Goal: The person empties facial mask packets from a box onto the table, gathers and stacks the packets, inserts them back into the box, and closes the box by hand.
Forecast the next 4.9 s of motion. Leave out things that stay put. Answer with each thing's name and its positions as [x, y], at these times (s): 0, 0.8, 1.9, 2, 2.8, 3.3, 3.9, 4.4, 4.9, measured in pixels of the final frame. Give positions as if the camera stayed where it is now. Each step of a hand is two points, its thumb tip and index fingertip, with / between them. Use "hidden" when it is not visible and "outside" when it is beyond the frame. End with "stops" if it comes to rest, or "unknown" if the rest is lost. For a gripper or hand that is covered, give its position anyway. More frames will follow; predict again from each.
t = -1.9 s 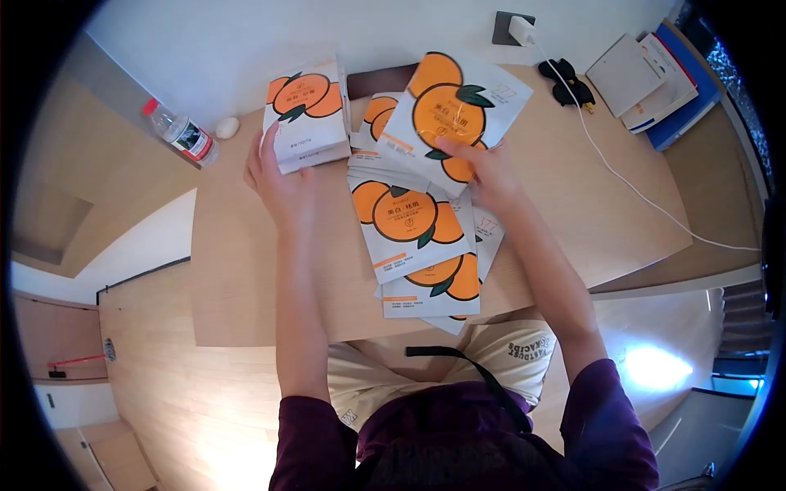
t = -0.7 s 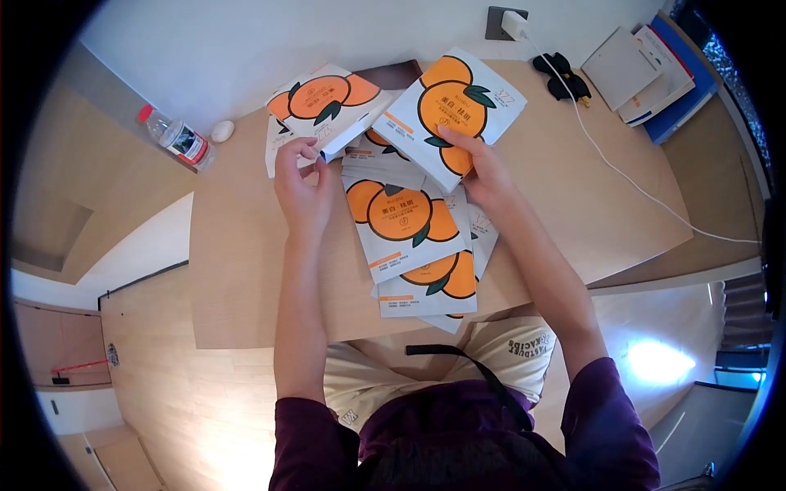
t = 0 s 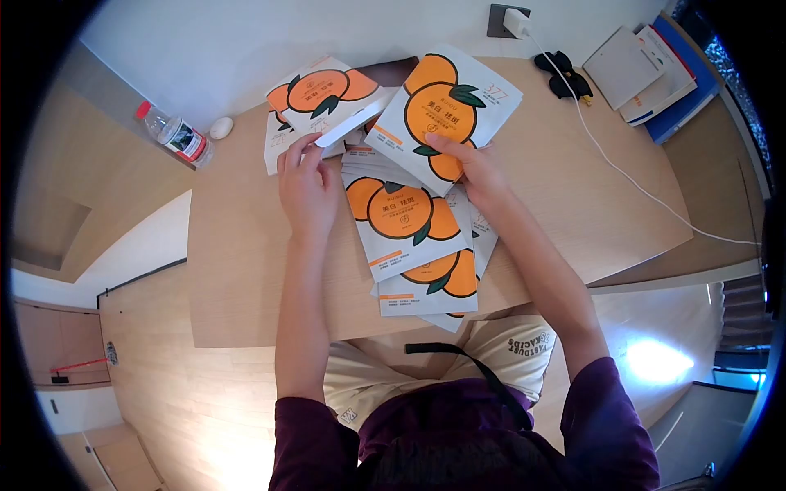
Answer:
white mask box with orange print: [329, 103] [331, 103] [332, 116] [332, 117] [346, 126] [342, 134] [342, 136] [367, 129] [394, 132]
stack of orange-print mask packets: [443, 117] [471, 113] [474, 117] [470, 117] [475, 123] [465, 121] [461, 104] [446, 110] [419, 128]
left hand: [322, 165]/[326, 149] [327, 162]/[330, 136] [376, 174]/[377, 136] [373, 172]/[372, 133] [403, 184]/[409, 152] [404, 186]/[413, 150] [410, 190]/[411, 150] [421, 198]/[380, 153] [408, 195]/[354, 148]
right hand: [431, 139]/[439, 125] [457, 123]/[459, 118] [460, 121]/[465, 117] [456, 123]/[462, 116] [458, 124]/[466, 118] [447, 126]/[432, 132] [409, 156]/[411, 149] [418, 203]/[423, 148] [419, 199]/[435, 118]

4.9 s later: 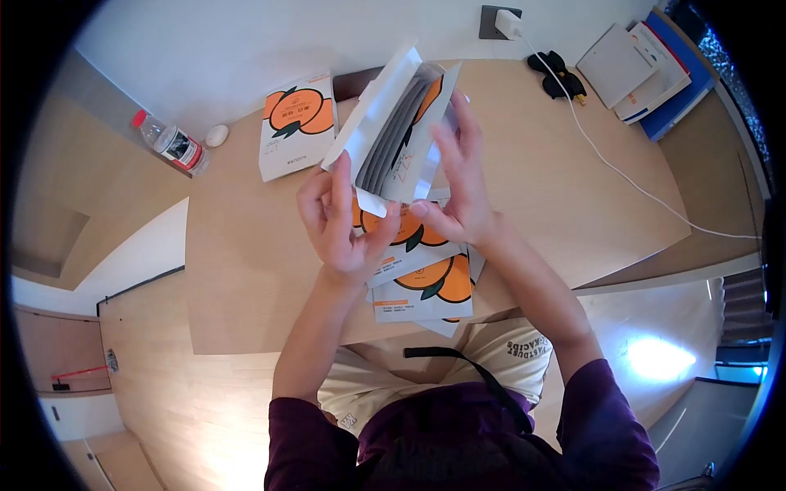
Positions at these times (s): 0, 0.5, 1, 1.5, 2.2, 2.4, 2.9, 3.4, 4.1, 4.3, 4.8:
white mask box with orange print: [383, 137] [384, 139] [342, 123] [342, 154] [392, 141] [386, 135] [402, 161] [410, 189] [410, 197] [409, 186] [406, 163]
stack of orange-print mask packets: [408, 133] [399, 143] [357, 124] [315, 115] [392, 127] [393, 133] [399, 151] [410, 191] hidden hidden hidden
left hand: [399, 200]/[342, 154] [390, 200]/[333, 150] [308, 190]/[267, 155] [225, 186]/[215, 137] [362, 179]/[326, 137] [356, 160]/[316, 117] [364, 183]/[328, 151] [366, 217]/[352, 185] [324, 202]/[297, 192] [347, 218]/[306, 185] [346, 192]/[331, 172]
right hand: [409, 204]/[423, 122] [424, 176]/[407, 137] [407, 161]/[464, 82] [398, 174]/[431, 95] [438, 174]/[480, 116] [436, 151]/[465, 88] [446, 172]/[471, 141] [462, 207]/[456, 161] [482, 176]/[513, 164] [477, 168]/[504, 160] [489, 162]/[495, 131]

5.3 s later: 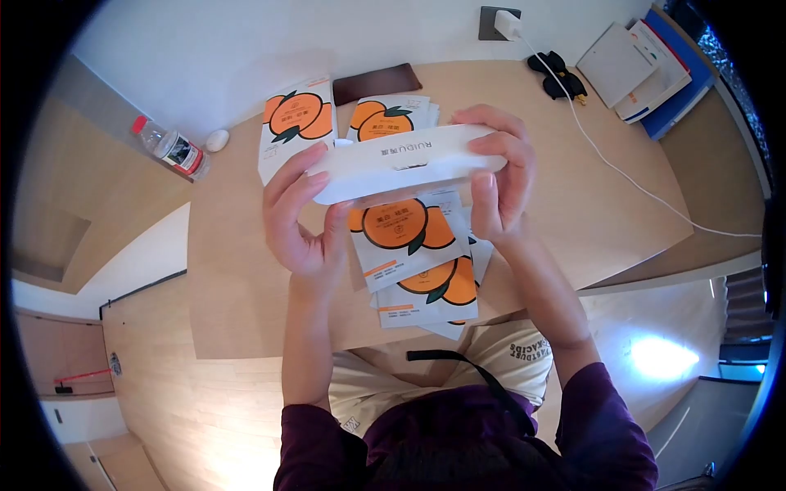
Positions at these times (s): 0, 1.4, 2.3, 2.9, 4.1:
white mask box with orange print: [405, 163] [405, 163] [399, 137] [411, 125] [232, 131]
left hand: [341, 194]/[317, 173] [354, 196]/[336, 180] [363, 173]/[296, 125] [393, 204]/[390, 148] [227, 177]/[236, 164]
right hand: [470, 164]/[473, 143] [461, 166]/[455, 147] [418, 160]/[442, 101] [425, 145]/[429, 138] [394, 196]/[397, 135]

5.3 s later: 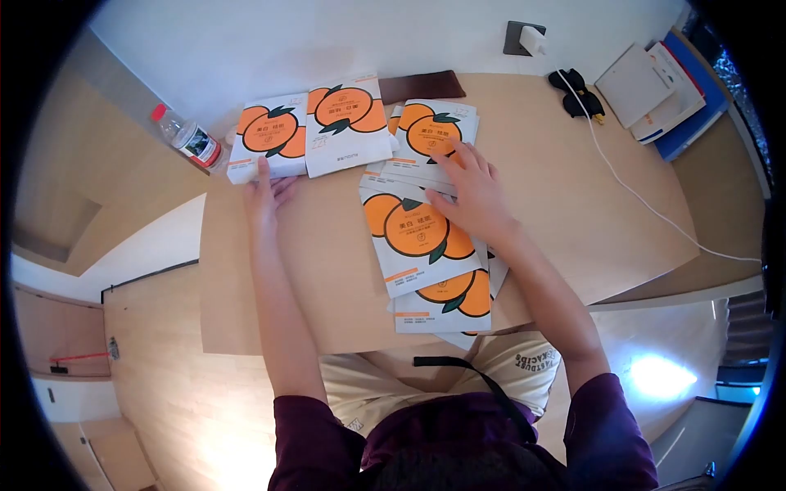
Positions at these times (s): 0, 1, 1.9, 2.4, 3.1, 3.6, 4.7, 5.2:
stack of orange-print mask packets: [430, 140] [437, 150] [467, 159] [480, 147] [461, 135] [434, 179] [337, 138] [320, 151]
orange-print mask packet: [418, 234] [418, 234] [418, 234] [418, 234] [418, 234] [418, 234] [420, 226] [455, 157]
left hand: [262, 159]/[276, 168] [418, 201]/[427, 179] [415, 201]/[424, 173] [409, 198]/[413, 171] [415, 184]/[363, 131] [416, 189]/[392, 146] [337, 154]/[336, 150] [314, 156]/[313, 152]
right hand: [439, 191]/[440, 156] [458, 157]/[475, 127] [481, 144]/[494, 129] [501, 135]/[498, 132] [481, 155]/[487, 123] [435, 188]/[434, 155] [437, 202]/[442, 173] [489, 133]/[486, 127]

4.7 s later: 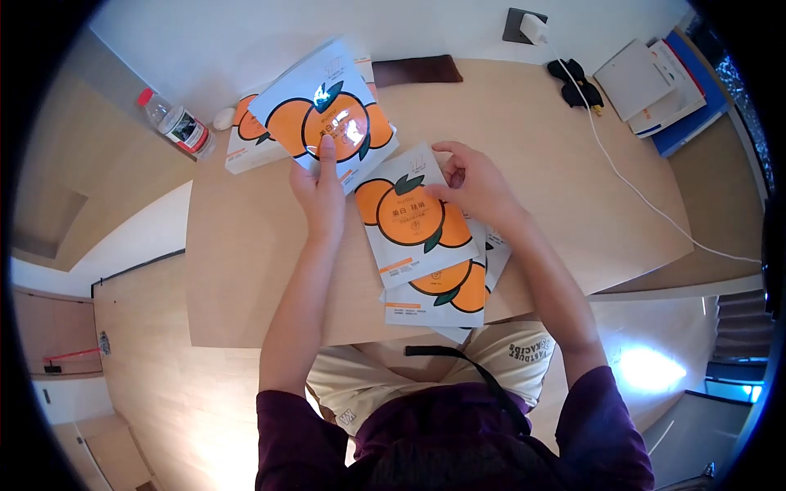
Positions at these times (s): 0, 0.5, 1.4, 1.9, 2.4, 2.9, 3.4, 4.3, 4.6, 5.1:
stack of orange-print mask packets: [327, 120] [308, 133] [412, 134] [364, 118] [364, 122] [363, 125] [398, 129] [390, 137] [392, 139] [374, 132]
orange-print mask packet: [414, 215] [454, 142] [412, 154] [371, 136] [368, 138] [369, 137] hidden hidden hidden hidden
orange-print mask packet: [437, 288] [437, 288] [437, 288] [435, 269] [434, 258] [432, 235] [432, 207] [396, 150] [397, 151] [380, 143]
left hand: [326, 138]/[325, 134] [303, 140]/[302, 136] [400, 174]/[388, 153] [370, 155]/[350, 139] [363, 148]/[352, 138] [353, 142]/[347, 136] [418, 197]/[401, 157] [408, 180]/[386, 141] [406, 175]/[388, 146] [393, 163]/[375, 149]
right hand: [431, 189]/[436, 159] [487, 119]/[484, 112] [425, 179]/[498, 87] [438, 211]/[431, 185] [431, 215]/[431, 186] [431, 183]/[433, 172] [449, 158]/[458, 154] [424, 175]/[439, 122] [419, 177]/[438, 123] [458, 147]/[490, 130]

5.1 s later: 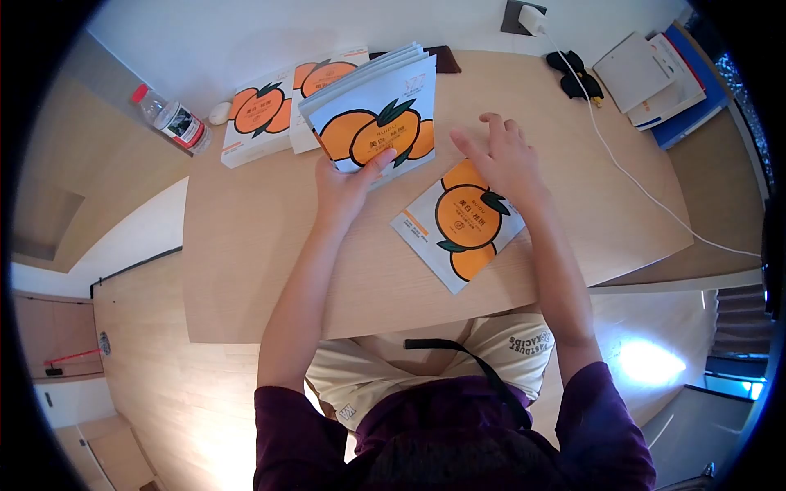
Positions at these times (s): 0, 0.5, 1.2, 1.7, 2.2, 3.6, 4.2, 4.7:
stack of orange-print mask packets: [373, 120] [371, 118] [370, 118] [406, 132] [360, 120] [399, 125] [395, 125] [394, 132]
orange-print mask packet: [464, 220] [462, 220] [455, 207] [433, 172] [422, 128] [403, 147] [400, 138] [396, 134]
left hand: [393, 152]/[374, 138] [393, 150]/[373, 135] [395, 152]/[373, 133] [415, 176]/[394, 143] [393, 159]/[375, 138] [403, 161]/[383, 135] [402, 164]/[385, 141] [403, 165]/[387, 147]
right hand: [458, 135]/[490, 119] [457, 176]/[471, 139] [457, 172]/[455, 154] [455, 151]/[462, 133] [434, 138]/[446, 109] [410, 163]/[425, 125] [412, 168]/[417, 130] [413, 173]/[416, 133]

